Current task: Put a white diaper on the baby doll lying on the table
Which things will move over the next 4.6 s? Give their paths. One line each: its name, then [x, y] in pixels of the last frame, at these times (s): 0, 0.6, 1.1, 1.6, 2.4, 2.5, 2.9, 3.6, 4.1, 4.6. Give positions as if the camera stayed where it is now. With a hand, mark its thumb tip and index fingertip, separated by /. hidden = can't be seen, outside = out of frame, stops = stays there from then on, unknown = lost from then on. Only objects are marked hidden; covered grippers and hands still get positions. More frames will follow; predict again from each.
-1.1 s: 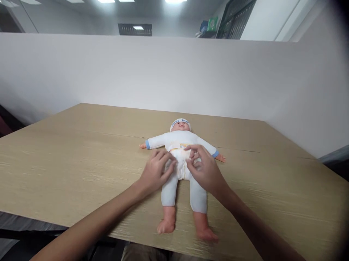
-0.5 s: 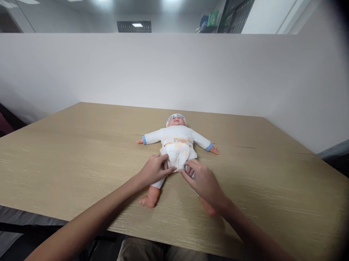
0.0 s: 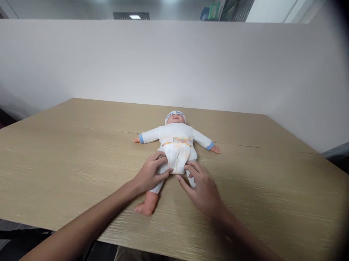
baby doll in white outfit: [177, 141] [177, 142] [177, 142] [177, 142] [177, 142] [177, 142] [177, 141] [199, 171] outside outside
white diaper: [178, 157] [178, 157] [177, 158] [178, 158] [178, 157] [178, 157] [178, 157] [218, 207] outside outside
left hand: [172, 169]/[168, 169] [172, 166]/[163, 160] [172, 165]/[169, 163] [173, 166]/[172, 161] [168, 159]/[169, 160] [166, 160]/[167, 158] [156, 142]/[153, 132] [161, 161]/[152, 149] unknown
right hand: [181, 175]/[181, 173] [185, 168]/[191, 165] [182, 169]/[184, 172] [183, 167]/[186, 170] [185, 167]/[187, 168] [190, 172]/[188, 168] [203, 149]/[207, 139] [212, 147]/[205, 139] outside outside

